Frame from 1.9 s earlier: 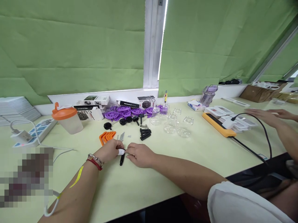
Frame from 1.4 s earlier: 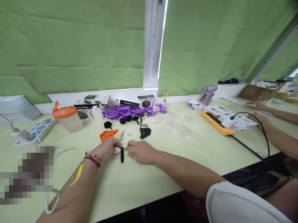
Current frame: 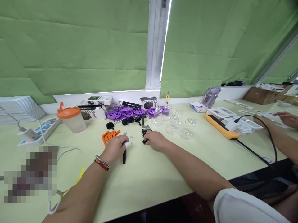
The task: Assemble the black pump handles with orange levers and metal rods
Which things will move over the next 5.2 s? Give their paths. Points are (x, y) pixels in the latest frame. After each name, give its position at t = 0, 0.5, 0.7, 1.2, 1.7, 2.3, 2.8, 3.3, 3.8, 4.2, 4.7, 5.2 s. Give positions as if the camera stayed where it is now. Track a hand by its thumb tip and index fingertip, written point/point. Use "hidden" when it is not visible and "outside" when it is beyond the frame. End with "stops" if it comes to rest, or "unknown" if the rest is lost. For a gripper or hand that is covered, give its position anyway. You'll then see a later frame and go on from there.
black pump handle: (145, 141) (136, 147) (136, 149) (136, 145) stops
left hand: (129, 142)/(127, 146) (136, 146)/(139, 141) (136, 146)/(138, 145) (137, 147)/(136, 148) stops
right hand: (147, 143)/(145, 142) (136, 145)/(137, 145) (136, 147)/(137, 146) (151, 126)/(148, 126) (148, 128)/(146, 129) (149, 127)/(147, 129) (141, 140)/(139, 142) (139, 143)/(136, 145) (139, 143)/(135, 145) (155, 123)/(152, 123) (151, 127)/(149, 125) (155, 129)/(151, 125)

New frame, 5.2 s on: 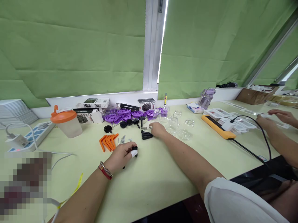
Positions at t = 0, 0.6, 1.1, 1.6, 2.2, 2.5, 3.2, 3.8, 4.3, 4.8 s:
black pump handle: (136, 150) (137, 151) (137, 154) (137, 154) (136, 153) (137, 154) (139, 155) (136, 158) (127, 161) (128, 163)
small metal spring: hidden (149, 126) (139, 137) (139, 144) (137, 144) hidden hidden hidden hidden hidden
left hand: (137, 151)/(137, 153) (137, 151)/(137, 153) (137, 151)/(137, 152) (137, 151)/(137, 151) (137, 151)/(136, 153) (136, 151)/(137, 152) (136, 150)/(136, 152) (122, 148)/(123, 149) (121, 154)/(123, 156) (121, 153)/(123, 155)
right hand: (154, 132)/(150, 128) (152, 128)/(148, 126) (143, 140)/(141, 136) (140, 139)/(137, 142) (137, 143)/(136, 145) (137, 145)/(136, 147) (137, 149)/(136, 150) (131, 149)/(134, 148) (126, 153)/(126, 152) (126, 153)/(126, 154)

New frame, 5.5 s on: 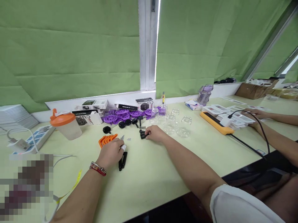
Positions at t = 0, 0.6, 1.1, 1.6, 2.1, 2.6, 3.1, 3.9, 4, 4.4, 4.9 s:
black pump handle: (144, 136) (133, 145) (135, 149) (136, 150) (134, 149) stops
left hand: (123, 146)/(124, 149) (127, 146)/(132, 139) (132, 147)/(134, 149) (132, 148)/(134, 149) (133, 149)/(134, 150) (134, 149)/(133, 152) stops
right hand: (146, 138)/(145, 135) (136, 147)/(135, 146) (140, 133)/(138, 134) (145, 131)/(143, 131) (147, 127)/(144, 128) (144, 130)/(143, 130) (144, 128)/(143, 129) (133, 147)/(132, 147) (133, 148)/(132, 147) (133, 148)/(132, 147) (146, 126)/(144, 127)

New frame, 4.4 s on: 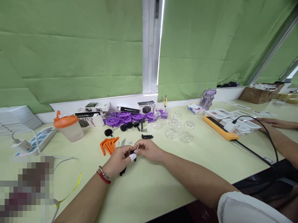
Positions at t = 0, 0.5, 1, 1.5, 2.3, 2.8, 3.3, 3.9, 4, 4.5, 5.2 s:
black pump handle: (134, 154) (134, 153) (134, 151) (134, 151) (132, 151) (132, 151) (132, 155) (132, 156) (132, 156) (133, 157) (135, 161)
small metal spring: hidden hidden hidden hidden hidden (144, 125) (137, 133) (137, 148) (137, 148) hidden hidden
left hand: (136, 155)/(135, 157) (136, 155)/(134, 157) (137, 155)/(135, 157) (137, 155)/(135, 157) (138, 154)/(136, 157) (138, 154)/(136, 157) (137, 155)/(136, 157) (136, 155)/(134, 158) (137, 155)/(133, 158) (136, 154)/(135, 157) (124, 150)/(128, 146)
right hand: (134, 153)/(134, 151) (148, 130)/(146, 131) (146, 131)/(144, 130) (146, 132)/(144, 130) (150, 130)/(146, 131) (148, 128)/(145, 128) (141, 140)/(135, 135) (137, 151)/(134, 144) (137, 151)/(134, 145) (137, 152)/(134, 154) (134, 151)/(136, 150)

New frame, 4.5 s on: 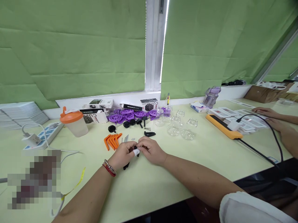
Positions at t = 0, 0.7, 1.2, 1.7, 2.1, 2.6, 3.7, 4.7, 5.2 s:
black pump handle: (137, 151) (139, 155) (132, 159) stops
black pump handle: (150, 135) (150, 135) (150, 135) (149, 135) (146, 140) (136, 149) stops
left hand: (139, 150)/(138, 152) (128, 146)/(131, 141) (129, 152)/(130, 155) (129, 147)/(131, 150) (133, 146)/(135, 142) (141, 150)/(139, 152) (143, 151)/(140, 155) stops
right hand: (140, 148)/(137, 149) (137, 147)/(139, 146) (131, 153)/(132, 151) (152, 135)/(151, 133) (148, 142)/(147, 140) (151, 129)/(148, 129) (151, 130)/(150, 131) (143, 134)/(141, 135) (148, 129)/(146, 129)

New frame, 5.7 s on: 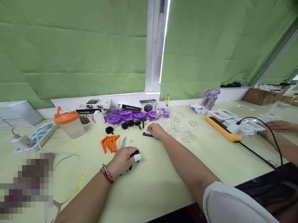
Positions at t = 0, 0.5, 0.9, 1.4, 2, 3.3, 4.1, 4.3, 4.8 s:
black pump handle: (136, 153) (136, 153) (136, 153) (135, 153) (136, 154) (138, 159) (134, 161) stops
black pump handle: (148, 135) (148, 135) (148, 135) (148, 135) (148, 135) (148, 135) (148, 135) (147, 135) (140, 144)
left hand: (142, 155)/(139, 160) (142, 155)/(138, 161) (142, 155)/(138, 160) (141, 155)/(139, 160) (140, 156)/(137, 160) (134, 152)/(134, 150) (133, 149)/(134, 150) (133, 149)/(134, 150) (135, 149)/(137, 141)
right hand: (150, 131)/(147, 129) (150, 130)/(148, 130) (150, 128)/(148, 128) (152, 126)/(149, 120) (138, 149)/(138, 143) (136, 151)/(137, 150) (149, 136)/(149, 135) (150, 138)/(151, 136) (144, 145)/(143, 145)

